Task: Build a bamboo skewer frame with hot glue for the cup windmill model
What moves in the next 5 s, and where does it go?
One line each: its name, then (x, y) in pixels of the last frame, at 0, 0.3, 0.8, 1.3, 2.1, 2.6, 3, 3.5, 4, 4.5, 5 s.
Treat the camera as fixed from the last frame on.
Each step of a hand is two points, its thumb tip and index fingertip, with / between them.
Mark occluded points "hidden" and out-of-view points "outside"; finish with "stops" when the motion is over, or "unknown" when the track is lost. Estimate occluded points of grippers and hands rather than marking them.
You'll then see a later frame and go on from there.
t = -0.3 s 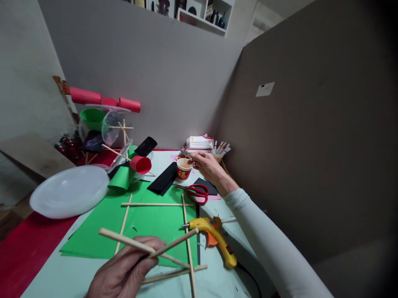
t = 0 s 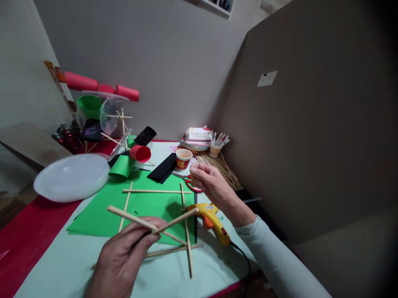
crossed pair of bamboo skewers: (157, 230) (158, 228) (152, 225) (156, 228) (155, 231) (149, 235) (148, 236) (143, 226) (153, 233) stops
yellow rubber band: (197, 165) (208, 183) (236, 226) (195, 228) (164, 209) (137, 193) (129, 212) (137, 223) (146, 235) (148, 237) (167, 233)
left hand: (162, 227)/(167, 224) (158, 230)/(165, 224) (156, 226)/(160, 218) (158, 229)/(164, 225) (159, 230)/(165, 236) (153, 229)/(160, 243) (148, 232)/(159, 241) (154, 228)/(154, 255) (156, 232)/(167, 229) (154, 231)/(166, 227) (155, 232)/(164, 231)
right hand: (190, 167)/(194, 176) (213, 192)/(214, 194) (232, 223)/(239, 223) (184, 272)/(184, 192) (166, 241)/(118, 208) (153, 225)/(111, 216) (148, 225)/(107, 221) (163, 225)/(108, 217) (188, 263)/(157, 246) (169, 246)/(154, 240) (190, 239)/(188, 239)

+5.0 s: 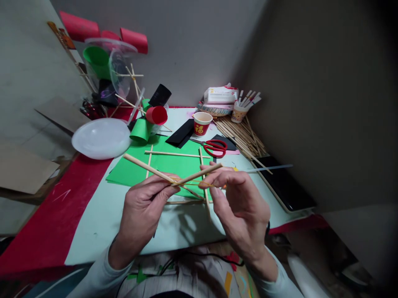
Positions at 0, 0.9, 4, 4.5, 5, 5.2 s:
crossed pair of bamboo skewers: (176, 183) (178, 183) (177, 187) (182, 193) (176, 184) (174, 184)
yellow rubber band: (190, 184) (219, 187) (139, 163) (163, 175) (176, 181) (173, 183)
left hand: (176, 184)/(186, 184) (177, 184)/(186, 183) (175, 185)/(186, 194) (172, 185)/(182, 198) (176, 185)/(184, 188) (175, 184)/(185, 188)
right hand: (213, 191)/(213, 190) (232, 184)/(254, 146) (122, 165)/(142, 151) (132, 188)/(148, 182) unknown

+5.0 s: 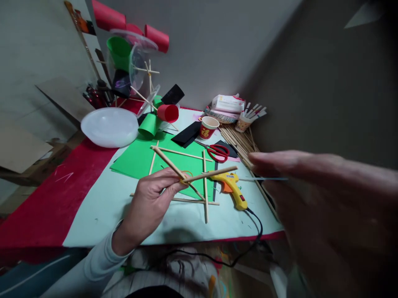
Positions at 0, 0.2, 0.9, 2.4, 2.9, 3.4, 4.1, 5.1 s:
yellow rubber band: (186, 177) (183, 179) (184, 181) (224, 188) (208, 175) (216, 176) (184, 179) (178, 179)
left hand: (186, 181)/(194, 185) (184, 180)/(193, 185) (184, 180)/(198, 183) (184, 180)/(199, 180) (183, 180)/(197, 181) (184, 180)/(200, 182) (184, 181)/(193, 181) (172, 182)/(176, 181)

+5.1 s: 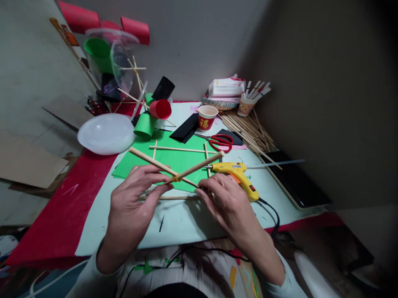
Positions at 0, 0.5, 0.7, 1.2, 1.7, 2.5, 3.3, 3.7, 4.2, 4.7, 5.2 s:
crossed pair of bamboo skewers: (177, 177) (180, 186) (181, 183) (179, 171) (185, 180) (194, 184) (194, 180) (195, 182) (187, 183) (184, 176) (185, 174)
yellow rubber band: (176, 178) (180, 186) (181, 183) (179, 171) (185, 180) (195, 184) (196, 179) (196, 182) (187, 183) (183, 178) (184, 176)
left hand: (168, 182)/(172, 181) (155, 192)/(160, 188) (155, 192)/(162, 188) (152, 190)/(156, 187) (138, 196)/(145, 191) (138, 197)/(143, 197) (153, 201)/(151, 192) (146, 198)/(150, 196) (153, 198)/(156, 185) (177, 179)/(188, 173) (177, 180)/(189, 177)
right hand: (198, 191)/(198, 193) (207, 196)/(204, 196) (208, 194)/(204, 196) (209, 194)/(206, 195) (218, 199)/(213, 193) (163, 191)/(163, 191) (166, 186)/(166, 188) (177, 187)/(172, 185) (189, 185)/(182, 187) (193, 182)/(189, 179) (205, 192)/(188, 181)

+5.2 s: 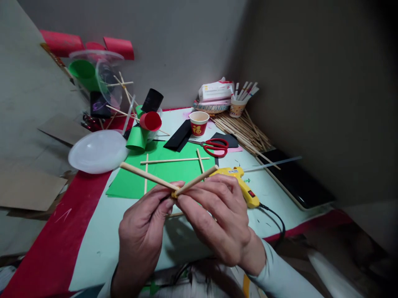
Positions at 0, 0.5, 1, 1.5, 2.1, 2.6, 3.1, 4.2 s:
crossed pair of bamboo skewers: (175, 192) (179, 197) (183, 193) (185, 199) (185, 200) (186, 199) (187, 202) (188, 204)
yellow rubber band: (174, 195) (178, 200) (181, 202) (184, 203) (194, 209) (204, 206) (212, 213) (220, 205)
left hand: (169, 198)/(181, 193) (174, 201)/(187, 195) (175, 199)/(186, 197) (179, 203)/(191, 199) (183, 202)/(193, 198) (186, 200)/(196, 199) (188, 203)/(197, 198) (184, 204)/(197, 197)
right hand: (196, 213)/(178, 201) (192, 206)/(185, 202) (203, 223)/(177, 202) (199, 208)/(189, 205) (212, 219)/(235, 224) (223, 232)/(241, 243) (271, 211)/(273, 245) (192, 221)/(206, 181)

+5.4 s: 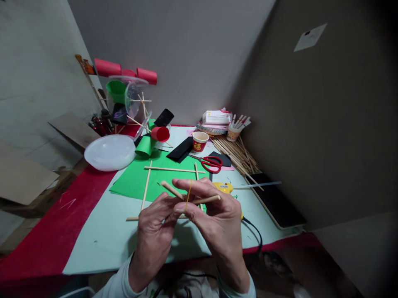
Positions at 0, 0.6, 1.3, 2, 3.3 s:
crossed pair of bamboo skewers: (185, 201) (187, 203) (184, 201) (182, 194) (180, 195)
yellow rubber band: (188, 197) (184, 204) (183, 201) (182, 195) (179, 195)
left hand: (184, 203)/(197, 204) (179, 204)/(193, 204) (179, 203)/(188, 196) (170, 201)/(175, 196) (146, 211)/(149, 209)
right hand: (175, 201)/(176, 187) (181, 203)/(184, 203) (191, 206)/(186, 205) (203, 195)/(201, 191) (230, 204)/(233, 195)

